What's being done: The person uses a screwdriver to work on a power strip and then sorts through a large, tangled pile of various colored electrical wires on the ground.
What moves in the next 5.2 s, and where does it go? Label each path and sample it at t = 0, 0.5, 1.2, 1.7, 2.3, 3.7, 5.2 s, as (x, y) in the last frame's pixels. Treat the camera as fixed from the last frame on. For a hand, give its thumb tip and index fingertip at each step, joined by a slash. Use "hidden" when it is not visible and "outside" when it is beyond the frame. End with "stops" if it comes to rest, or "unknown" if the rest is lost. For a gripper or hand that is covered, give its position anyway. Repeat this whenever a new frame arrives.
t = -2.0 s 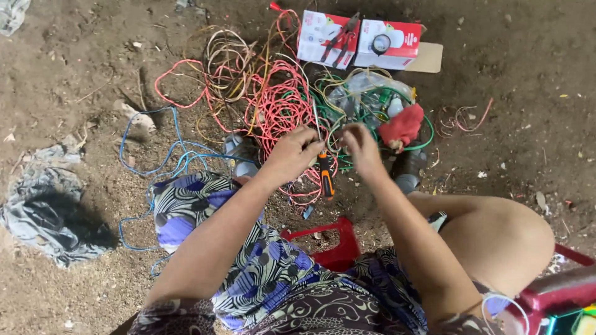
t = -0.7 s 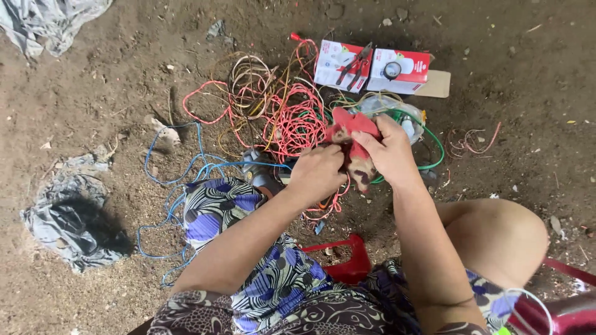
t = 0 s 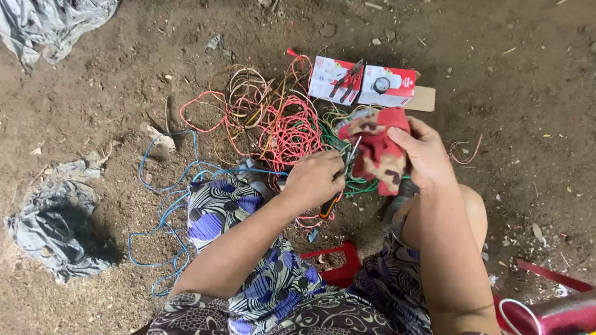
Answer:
orange and black screwdriver: (340, 183) (342, 188) (346, 199) (346, 185) (328, 153) (335, 173) (333, 178)
red patterned cloth: (377, 149) (356, 159) (334, 159) (373, 129) (366, 145) stops
beige power strip: hidden hidden hidden hidden (315, 175) (277, 121) (286, 121)
left hand: (346, 178)/(338, 177) (344, 184)/(338, 180) (354, 185)/(349, 181) (348, 182)/(339, 181) (325, 150)/(328, 147) (243, 95)/(271, 92) (277, 121)/(293, 113)
right hand: (378, 132)/(384, 118) (359, 147)/(363, 137) (383, 144)/(378, 141) (389, 130)/(394, 129) (326, 175)/(331, 137) (341, 185)/(333, 170) (338, 182)/(330, 181)

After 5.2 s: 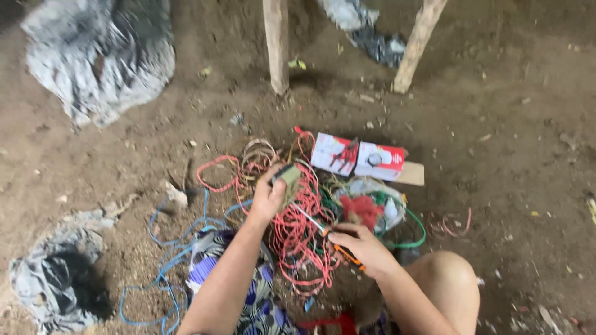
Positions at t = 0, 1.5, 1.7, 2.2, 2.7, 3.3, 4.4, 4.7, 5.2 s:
orange and black screwdriver: (325, 233) (321, 238) (326, 234) (343, 209) (349, 205) (379, 300) (371, 236) (385, 233) (402, 231)
beige power strip: (288, 182) (292, 189) (295, 191) (313, 209) (326, 203) (219, 219) (251, 177) stops
blue wire: (177, 247) (177, 247) (177, 247) (177, 247) (177, 247) (184, 235) (182, 228) (205, 226) (205, 226)
left hand: (281, 181)/(294, 178) (292, 189)/(297, 173) (283, 183)/(289, 175) (297, 173)/(312, 185) (304, 219)/(301, 213) (195, 211)/(195, 212) (211, 189)/(211, 190) (228, 160)/(230, 159) (332, 224)/(333, 201)
right hand: (329, 236)/(322, 235) (321, 251)/(319, 234) (326, 244)/(327, 226) (315, 226)/(330, 229) (332, 215)/(338, 226) (389, 290)/(372, 268) (369, 243)/(363, 222) (378, 237)/(376, 221) (393, 235)/(389, 218)

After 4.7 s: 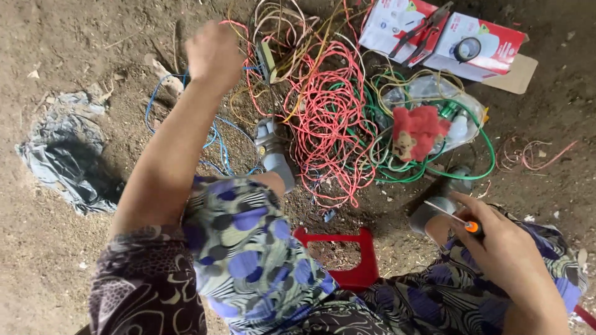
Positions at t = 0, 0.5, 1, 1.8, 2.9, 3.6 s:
orange and black screwdriver: (466, 224) (498, 232) (518, 250) (529, 257) (520, 251) (520, 257)
left hand: (223, 54)/(226, 50) (375, 153)/(383, 119) (331, 164)/(325, 158) (381, 164)/(380, 153) (351, 176)/(345, 148) (364, 176)/(375, 162)
right hand: (453, 228)/(455, 197) (481, 234)/(480, 201) (494, 248)/(496, 213) (503, 253)/(503, 218) (493, 248)/(490, 217) (492, 252)/(490, 215)

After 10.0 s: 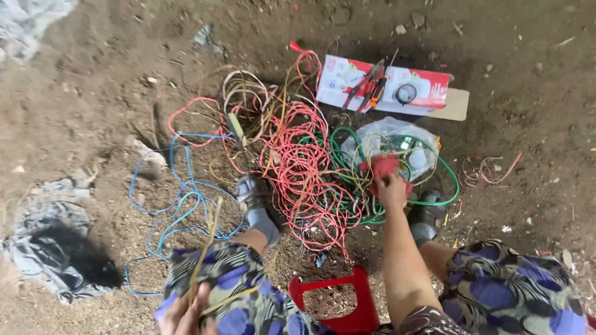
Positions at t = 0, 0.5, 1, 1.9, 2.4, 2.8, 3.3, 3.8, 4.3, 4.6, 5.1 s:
red patterned cloth: (385, 173) outside (417, 220) (402, 184) outside hidden hidden hidden hidden hidden hidden
yellowish-tan wire: (203, 270) (235, 329) hidden (270, 186) (307, 210) (326, 202) (352, 206) (338, 224) (326, 224) (244, 216) (317, 229)
left hand: (203, 308)/(196, 296) (231, 320)/(240, 308) unknown
right hand: (378, 178)/(381, 179) (426, 169)/(431, 173) (410, 193)/(426, 201) (395, 152)/(399, 146) (495, 111)/(506, 112) (370, 222)/(379, 214) (359, 221)/(359, 221) (349, 244)/(349, 243) (354, 242)/(360, 244) (379, 251)/(393, 244) (349, 246)/(358, 248)

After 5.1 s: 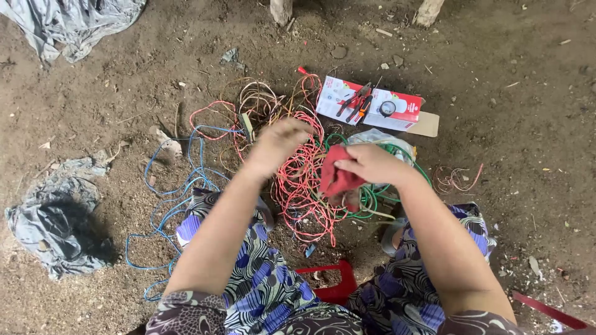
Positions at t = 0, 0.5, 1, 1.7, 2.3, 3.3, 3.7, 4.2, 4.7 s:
red patterned cloth: (339, 174) (334, 158) (383, 133) (323, 168) (325, 161) (325, 166) (329, 150) (365, 141) (383, 110)
yellowish-tan wire: (312, 141) (319, 149) (267, 117) (287, 110) (238, 112) (278, 133) (299, 134) (227, 129) (240, 111)
left hand: (308, 133)/(312, 130) (324, 152)/(314, 161) (214, 103)/(213, 118) (327, 142)/(327, 144) (264, 110)/(277, 117) (311, 142)/(307, 138) (319, 156)/(316, 152) (239, 115)/(253, 120) (252, 111)/(249, 111)
right hand: (334, 163)/(341, 171) (338, 153)/(342, 146) (391, 130)/(398, 123) (323, 163)/(328, 155) (332, 158)/(335, 152) (330, 164)/(336, 163) (339, 154)/(343, 145) (370, 139)/(377, 136) (390, 111)/(407, 113)

